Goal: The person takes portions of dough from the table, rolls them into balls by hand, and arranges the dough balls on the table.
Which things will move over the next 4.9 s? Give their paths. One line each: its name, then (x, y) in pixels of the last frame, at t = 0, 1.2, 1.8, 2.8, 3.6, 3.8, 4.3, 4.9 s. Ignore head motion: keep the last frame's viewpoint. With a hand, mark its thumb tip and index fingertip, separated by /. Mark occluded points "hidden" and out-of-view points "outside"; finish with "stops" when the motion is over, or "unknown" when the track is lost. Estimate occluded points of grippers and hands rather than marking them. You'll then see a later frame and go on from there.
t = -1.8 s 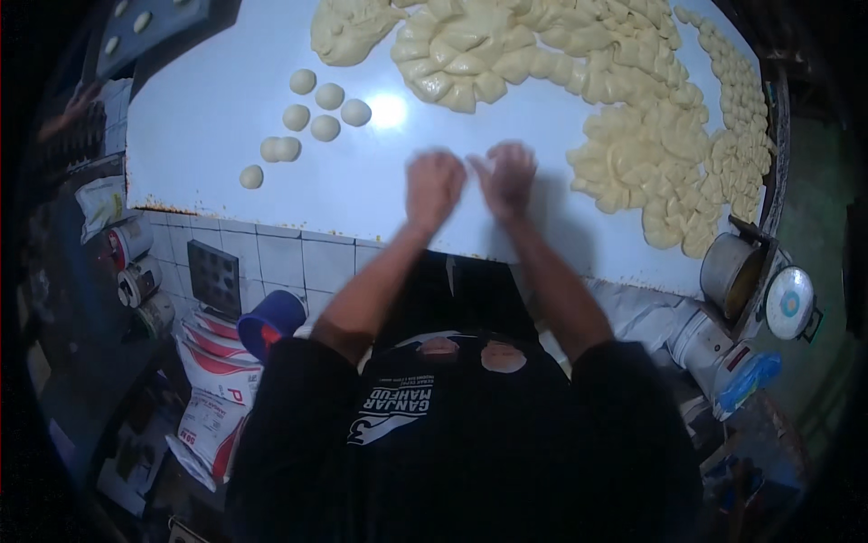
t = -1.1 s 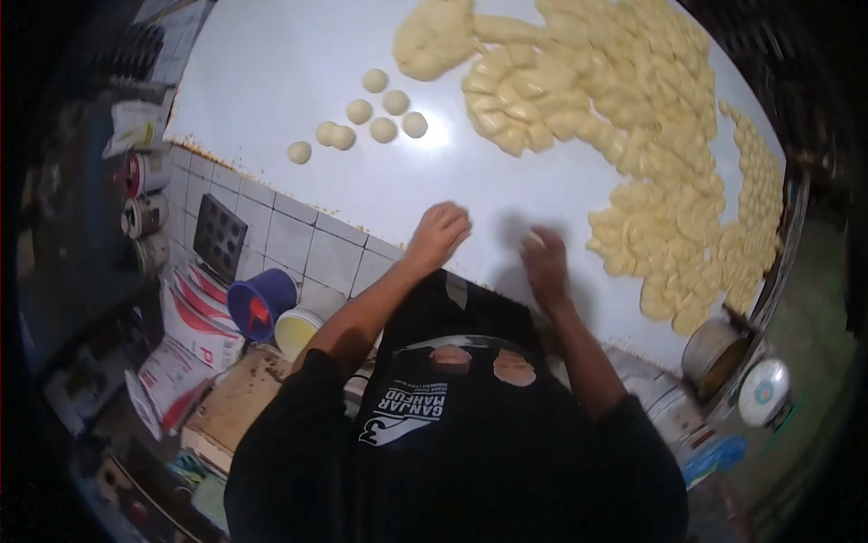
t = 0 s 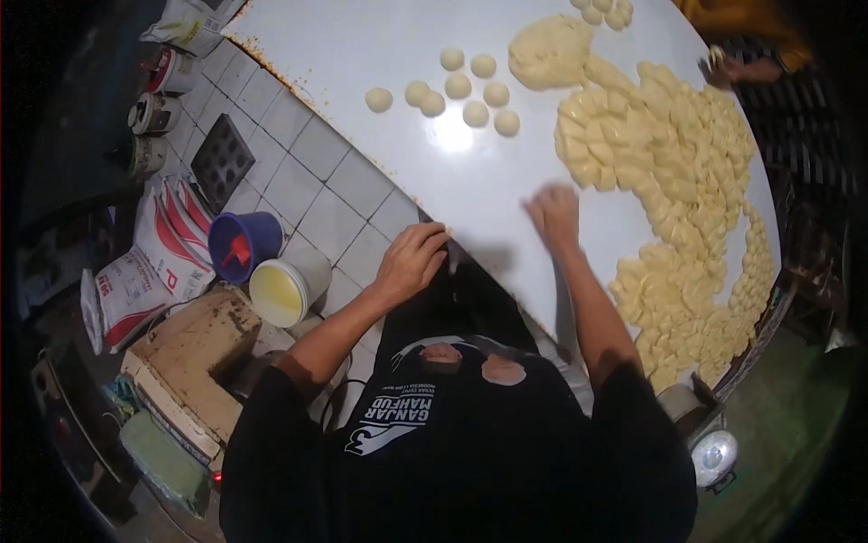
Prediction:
pale dough ball: (551, 208) (522, 248) (410, 127) stops
pale dough ball: hidden hidden hidden (748, 266) (551, 282) (551, 296) (576, 248) (578, 246)
pale dough ball: hidden hidden hidden (744, 228) (498, 216) (496, 269) (512, 207) (505, 195)
left hand: (443, 252)/(447, 233) (422, 267)/(426, 248) (470, 174)/(467, 149) (741, 232)/(750, 229) (515, 222)/(510, 210) (509, 267)/(508, 257) (530, 233)/(526, 222) (524, 217)/(519, 211)
right hand: (524, 205)/(538, 205) (517, 258)/(526, 236) (543, 253)/(548, 251) (747, 268)/(750, 266) (544, 290)/(545, 282) (531, 292)/(543, 293) (545, 244)/(563, 238) (550, 242)/(566, 239)

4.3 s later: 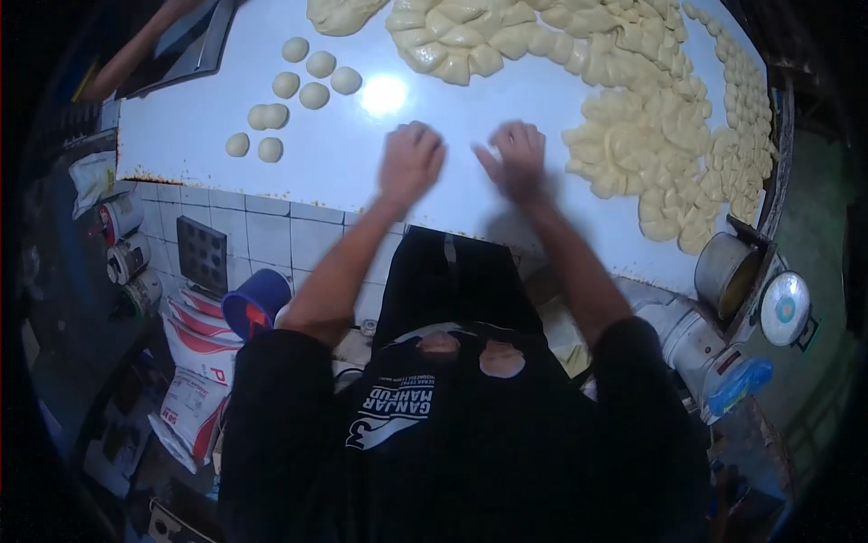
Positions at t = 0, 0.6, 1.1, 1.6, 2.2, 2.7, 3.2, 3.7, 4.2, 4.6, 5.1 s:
pale dough ball: (511, 147) (512, 143) (526, 187) (357, 49) stops
pale dough ball: (415, 148) (400, 141) (392, 183) (434, 173) (451, 119) (441, 151) (450, 186) (258, 142) hidden hidden hidden
left hand: (450, 161)/(438, 153) (434, 149)/(424, 147) (419, 188)/(413, 176) (445, 194)/(449, 168) (396, 236)/(385, 219) (383, 291)/(373, 277) (382, 266)/(372, 250) (375, 208)/(367, 190) (397, 182)/(398, 174) (696, 36)/(700, 27) (707, 49)/(712, 45)
right hand: (476, 161)/(489, 145) (479, 156)/(493, 144) (511, 190)/(515, 171) (383, 97)/(400, 81) (421, 132)/(433, 122) (426, 153)/(424, 147) (441, 194)/(433, 163) (260, 158)/(253, 126) (493, 181)/(497, 170) (717, 108)/(716, 107) (720, 37)/(720, 31)

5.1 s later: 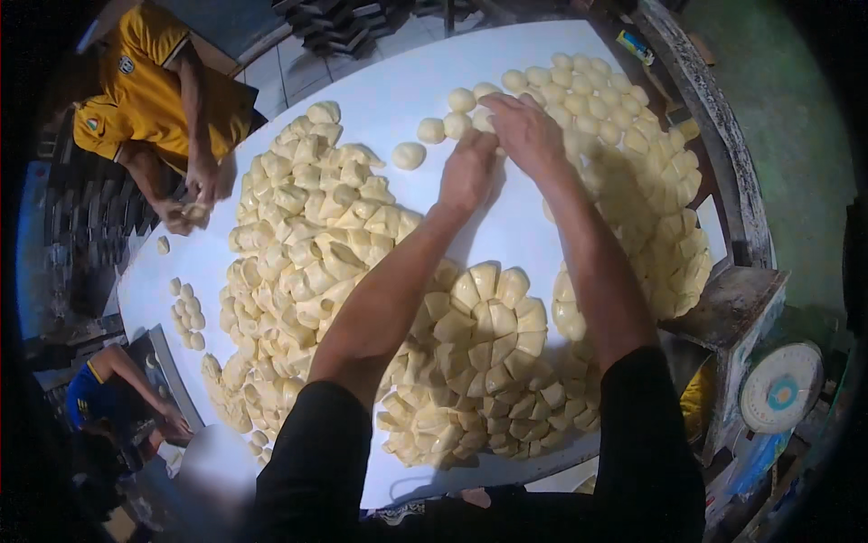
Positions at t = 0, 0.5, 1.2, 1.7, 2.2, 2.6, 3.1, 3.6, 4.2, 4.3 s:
pale dough ball: (488, 119) (376, 457) (396, 470) (377, 428) (407, 454) (387, 452) (249, 440) stops
pale dough ball: (461, 128) (342, 474) (352, 478) (324, 440) (328, 469) (315, 452) (336, 469) (342, 440) (347, 433) (325, 436)
left hand: (494, 157)/(496, 141) (342, 484)/(336, 475) (352, 476)/(346, 475) (335, 445)/(328, 444) (333, 472)/(326, 470) (326, 459)/(318, 457) (346, 484)/(326, 468) (338, 514)/(323, 509) (348, 529)/(334, 523) (353, 525)/(339, 519)
right hand: (493, 116)/(488, 103) (362, 471)/(364, 460) (375, 478)/(379, 471) (358, 443)/(359, 439) (392, 468)/(391, 464) (380, 459)/(375, 447) (283, 462)/(276, 449) (335, 456)/(330, 452) (338, 448)/(338, 444) (317, 454)/(315, 448)

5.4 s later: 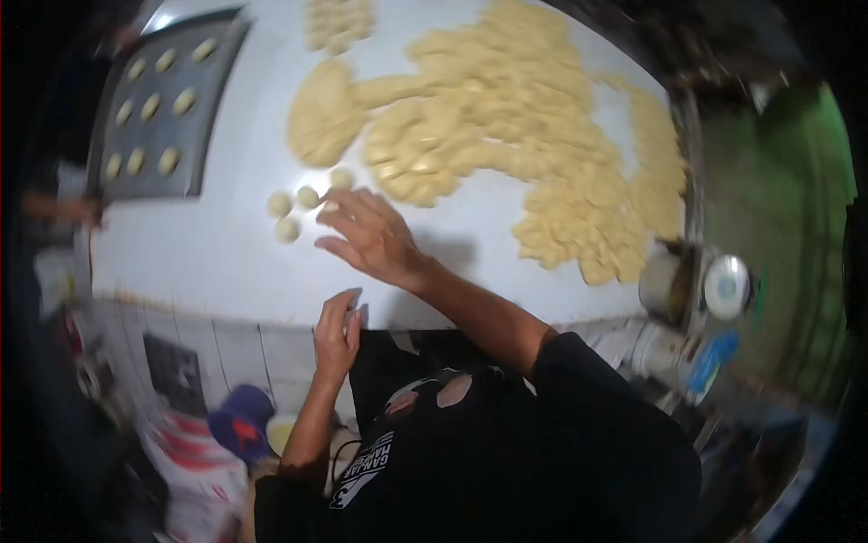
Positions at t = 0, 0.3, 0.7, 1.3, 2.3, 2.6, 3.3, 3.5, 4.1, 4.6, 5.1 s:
pale dough ball: hidden hidden (653, 168) (614, 219) (409, 256) (473, 256) (470, 256) (464, 285) (469, 267) (449, 233) (319, 229)
pale dough ball: hidden hidden hidden (449, 199) (332, 259) (366, 266) (368, 267) (396, 304) (398, 280) (374, 273) (428, 260)
left hand: (356, 314)/(353, 293) (509, 226)/(518, 208) (642, 162)/(649, 153) (477, 202)/(471, 193) (358, 266)/(351, 254) (389, 265)/(387, 258) (397, 265)/(392, 261) (419, 301)/(414, 298) (423, 280)/(418, 274) (386, 281)/(383, 269) (374, 328)/(365, 313)
right hand: (326, 244)/(325, 223) (566, 187)/(567, 182) (649, 170)/(654, 169) (636, 215)/(617, 208) (384, 266)/(393, 255) (455, 249)/(462, 242) (450, 274)/(457, 265) (447, 291)/(453, 282) (445, 273)/(458, 266) (441, 241)/(443, 230) (408, 282)/(407, 267)

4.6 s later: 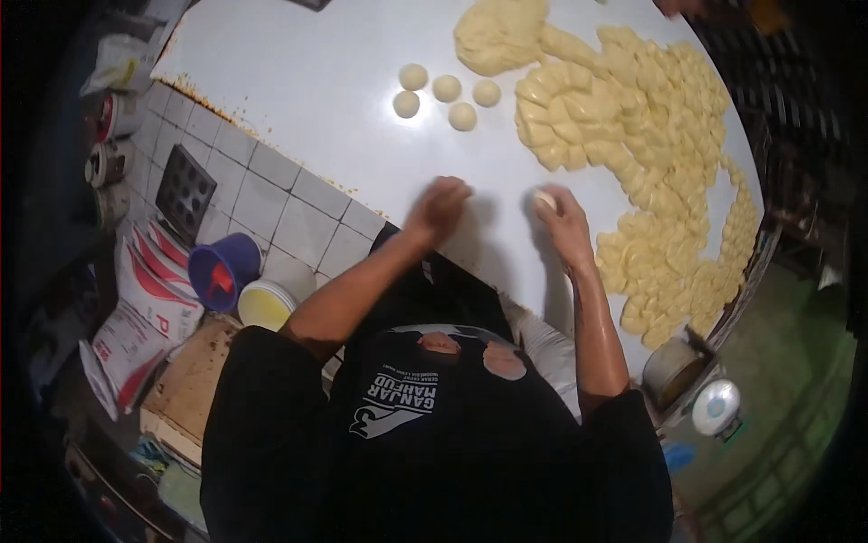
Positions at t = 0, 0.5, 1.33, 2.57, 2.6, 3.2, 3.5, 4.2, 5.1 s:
pale dough ball: (545, 202) (436, 123) stops
pale dough ball: (450, 197) (508, 215) (445, 131) hidden hidden (398, 119) (398, 119) hidden hidden
pale dough ball: hidden hidden hidden (754, 268) (752, 261) (580, 281) (539, 278) (553, 271) (574, 45)
pale dough ball: hidden hidden hidden (741, 260) (737, 263) (456, 236) (459, 246) (457, 221) (475, 208)
left hand: (460, 210)/(465, 198) (425, 248)/(426, 228) (449, 253)/(452, 242) (726, 252)/(735, 251) (727, 260)/(735, 259) (462, 239)/(468, 220) (477, 264)/(475, 254) (475, 238)/(474, 229) (483, 223)/(490, 209)
right hand: (536, 204)/(540, 196) (479, 224)/(486, 210) (424, 152)/(431, 120) (742, 255)/(744, 256) (741, 252)/(744, 253) (556, 275)/(561, 266) (518, 272)/(529, 264) (519, 270)/(533, 263) (561, 46)/(566, 39)

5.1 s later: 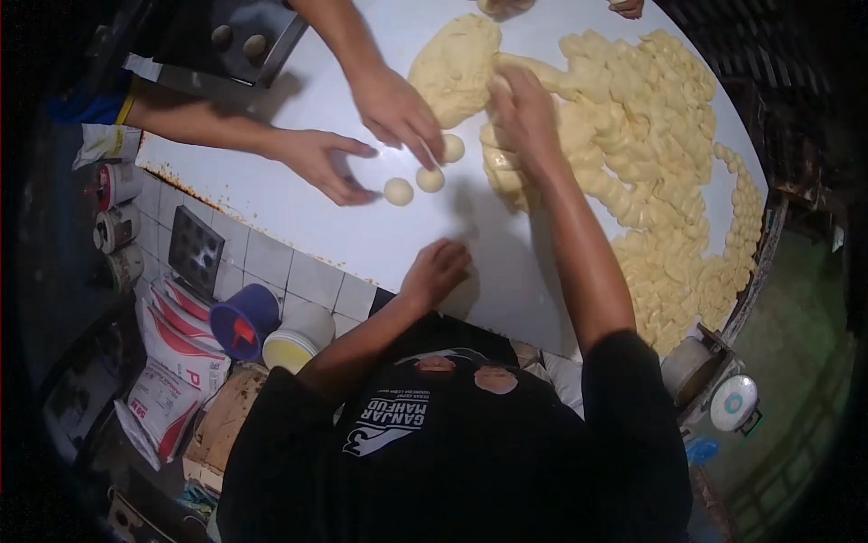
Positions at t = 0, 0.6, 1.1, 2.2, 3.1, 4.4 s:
pale dough ball: (500, 86) (495, 271) (534, 256) (410, 157) hidden hidden
pale dough ball: (449, 259) (451, 285) (419, 240) (453, 157) hidden hidden
pale dough ball: hidden hidden hidden hidden (715, 260) (498, 293)
pale dough ball: hidden hidden hidden hidden (694, 216) (423, 277)
left hand: (461, 271)/(464, 257) (464, 293)/(464, 288) (442, 239)/(435, 234) (508, 144)/(508, 106) (692, 221)/(699, 197) (440, 273)/(437, 266)
right hand: (493, 82)/(498, 70) (468, 270)/(478, 264) (503, 253)/(520, 248) (604, 258)/(611, 251) (718, 260)/(713, 256) (476, 293)/(488, 290)

